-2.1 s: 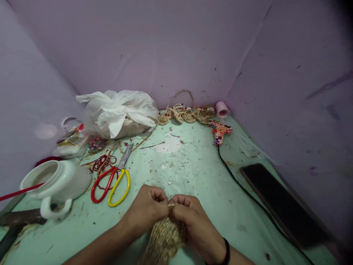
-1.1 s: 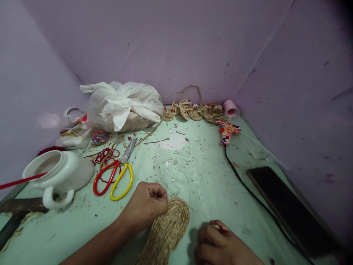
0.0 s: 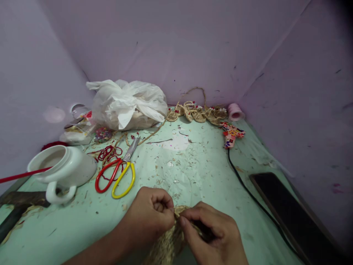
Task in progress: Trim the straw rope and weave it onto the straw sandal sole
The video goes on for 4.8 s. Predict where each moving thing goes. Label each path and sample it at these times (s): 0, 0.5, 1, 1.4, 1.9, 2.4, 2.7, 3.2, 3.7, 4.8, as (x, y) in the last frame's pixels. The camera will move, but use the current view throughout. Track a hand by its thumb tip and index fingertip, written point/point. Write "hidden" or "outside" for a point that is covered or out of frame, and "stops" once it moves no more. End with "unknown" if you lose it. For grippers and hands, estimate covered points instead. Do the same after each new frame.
woven straw sandal sole: (165, 247) (168, 249) (167, 251) (168, 254) (166, 252) (164, 249) (162, 248) (160, 249) (161, 250) (154, 243)
short piece of straw rope: (181, 211) (182, 212) (183, 213) (184, 213) (184, 215) (184, 214) (183, 212) (182, 213) (184, 216) (177, 203)
left hand: (170, 215)/(173, 217) (172, 216)/(174, 219) (172, 214)/(173, 218) (172, 214)/(174, 221) (177, 214)/(175, 215) (172, 211)/(177, 220) (172, 210)/(176, 217) (165, 211)/(171, 212) (175, 202)/(175, 203) (165, 204)/(162, 205)
right hand: (182, 219)/(179, 226) (185, 216)/(180, 205) (184, 214)/(179, 216) (181, 214)/(177, 218) (182, 217)/(178, 218) (181, 216)/(176, 215) (181, 215)/(177, 214) (180, 221)/(176, 214) (179, 221)/(177, 218) (174, 224)/(178, 199)

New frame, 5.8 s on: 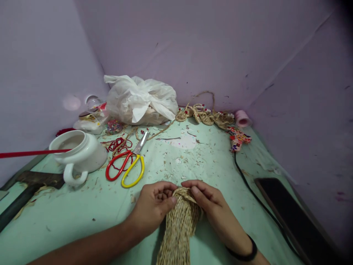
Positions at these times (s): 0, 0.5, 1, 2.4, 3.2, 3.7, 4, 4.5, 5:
woven straw sandal sole: (177, 232) (175, 242) (174, 248) (177, 252) (167, 224) (168, 233) (170, 237) stops
short piece of straw rope: (186, 195) (186, 204) (186, 211) (186, 216) (172, 187) (174, 189) (175, 193) (174, 195) (177, 194)
left hand: (179, 197)/(178, 193) (174, 201)/(173, 198) (170, 205)/(172, 205) (175, 209)/(170, 210) (160, 184)/(157, 179) (164, 190)/(161, 183) (166, 193)/(163, 185) stops
right hand: (191, 189)/(184, 187) (180, 197)/(177, 195) (177, 203)/(175, 199) (178, 203)/(176, 202) (187, 211)/(185, 201) (193, 205)/(191, 203) (192, 205)/(189, 204) (186, 206)/(185, 204) (190, 207)/(190, 197)

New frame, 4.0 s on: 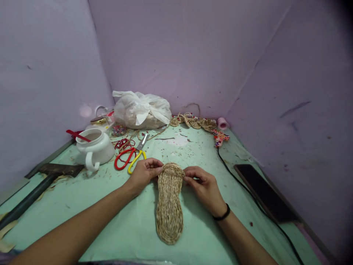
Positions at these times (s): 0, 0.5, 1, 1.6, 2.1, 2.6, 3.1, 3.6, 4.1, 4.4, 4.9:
woven straw sandal sole: (169, 202) (169, 203) (170, 199) (172, 200) (172, 191) (172, 188) (172, 189) (172, 188) (172, 188) (172, 188) (172, 198)

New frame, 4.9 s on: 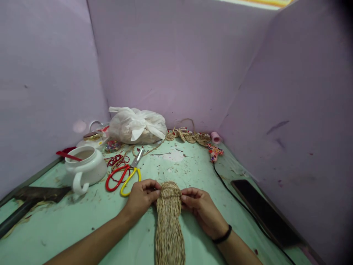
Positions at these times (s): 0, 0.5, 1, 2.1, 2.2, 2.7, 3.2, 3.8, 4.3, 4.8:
woven straw sandal sole: (169, 225) (168, 223) (167, 225) (169, 225) (169, 225) (169, 225) (168, 225) (169, 217) (171, 213) (168, 227)
short piece of straw rope: (170, 191) (170, 189) (170, 189) (173, 188) (173, 188) (173, 190) (172, 189) (174, 187) (175, 199) (173, 191)
left hand: (163, 193)/(161, 190) (163, 191)/(162, 183) (164, 193)/(164, 188) (167, 190)/(171, 187) (167, 190)/(170, 187) (167, 190)/(171, 187) (164, 189)/(162, 185) (164, 189)/(161, 185) (164, 192)/(161, 189) (165, 192)/(163, 189)
right hand: (181, 198)/(182, 195) (181, 196)/(183, 193) (181, 195)/(183, 193) (183, 195)/(186, 192) (183, 196)/(186, 192) (182, 196)/(185, 194) (182, 196)/(184, 194) (187, 200)/(186, 198) (193, 203)/(187, 207) (184, 199)/(185, 196)

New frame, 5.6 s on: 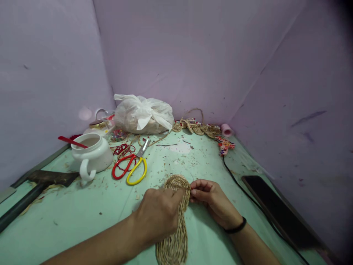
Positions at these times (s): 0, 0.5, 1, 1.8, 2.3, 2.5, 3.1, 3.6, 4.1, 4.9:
woven straw sandal sole: (175, 222) (174, 219) (175, 223) (174, 219) (196, 227) (196, 234) (194, 248) (182, 262) (180, 264) outside
short piece of straw rope: (179, 187) (180, 185) (180, 186) (178, 179) (179, 187) (177, 190) (179, 194) (181, 207) (179, 208) (181, 221)
left hand: (171, 204)/(183, 194) (164, 202)/(170, 186) (175, 207)/(181, 195) (171, 184)/(170, 182) (180, 191)/(180, 178) (183, 198)/(184, 194) (185, 205)/(183, 204) (183, 223)/(181, 219) (183, 221)/(180, 220) (181, 237)/(179, 236)
right hand: (190, 192)/(191, 188) (189, 191)/(191, 188) (189, 192)/(190, 188) (191, 190)/(190, 184) (186, 195)/(188, 181) (185, 200)/(186, 185) (186, 204)/(187, 194) (187, 224)/(192, 207) (185, 221)/(195, 211) (190, 241)/(195, 214)

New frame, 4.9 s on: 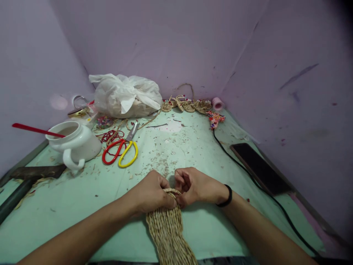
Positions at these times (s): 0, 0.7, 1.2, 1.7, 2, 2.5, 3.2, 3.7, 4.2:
woven straw sandal sole: (168, 234) (170, 239) (172, 241) (173, 244) (174, 244) (174, 242) (165, 251) (173, 248) (176, 252)
short piece of straw rope: (172, 191) (171, 193) (173, 195) (178, 198) (178, 198) (182, 201) (159, 245) (174, 231) (173, 235)
left hand: (172, 203)/(170, 203) (173, 206)/(170, 206) (176, 207)/(176, 209) (177, 206)/(179, 208) (178, 206)/(179, 207) (175, 196)/(177, 194) (160, 220)/(165, 226) (159, 219)/(163, 229) (158, 229)/(154, 249)
right hand: (180, 205)/(184, 183) (181, 204)/(186, 193) (182, 207)/(193, 192) (181, 211)/(197, 202) (182, 215)/(197, 203) (182, 214)/(197, 202) outside (186, 218)/(182, 219) (175, 228)/(168, 234)

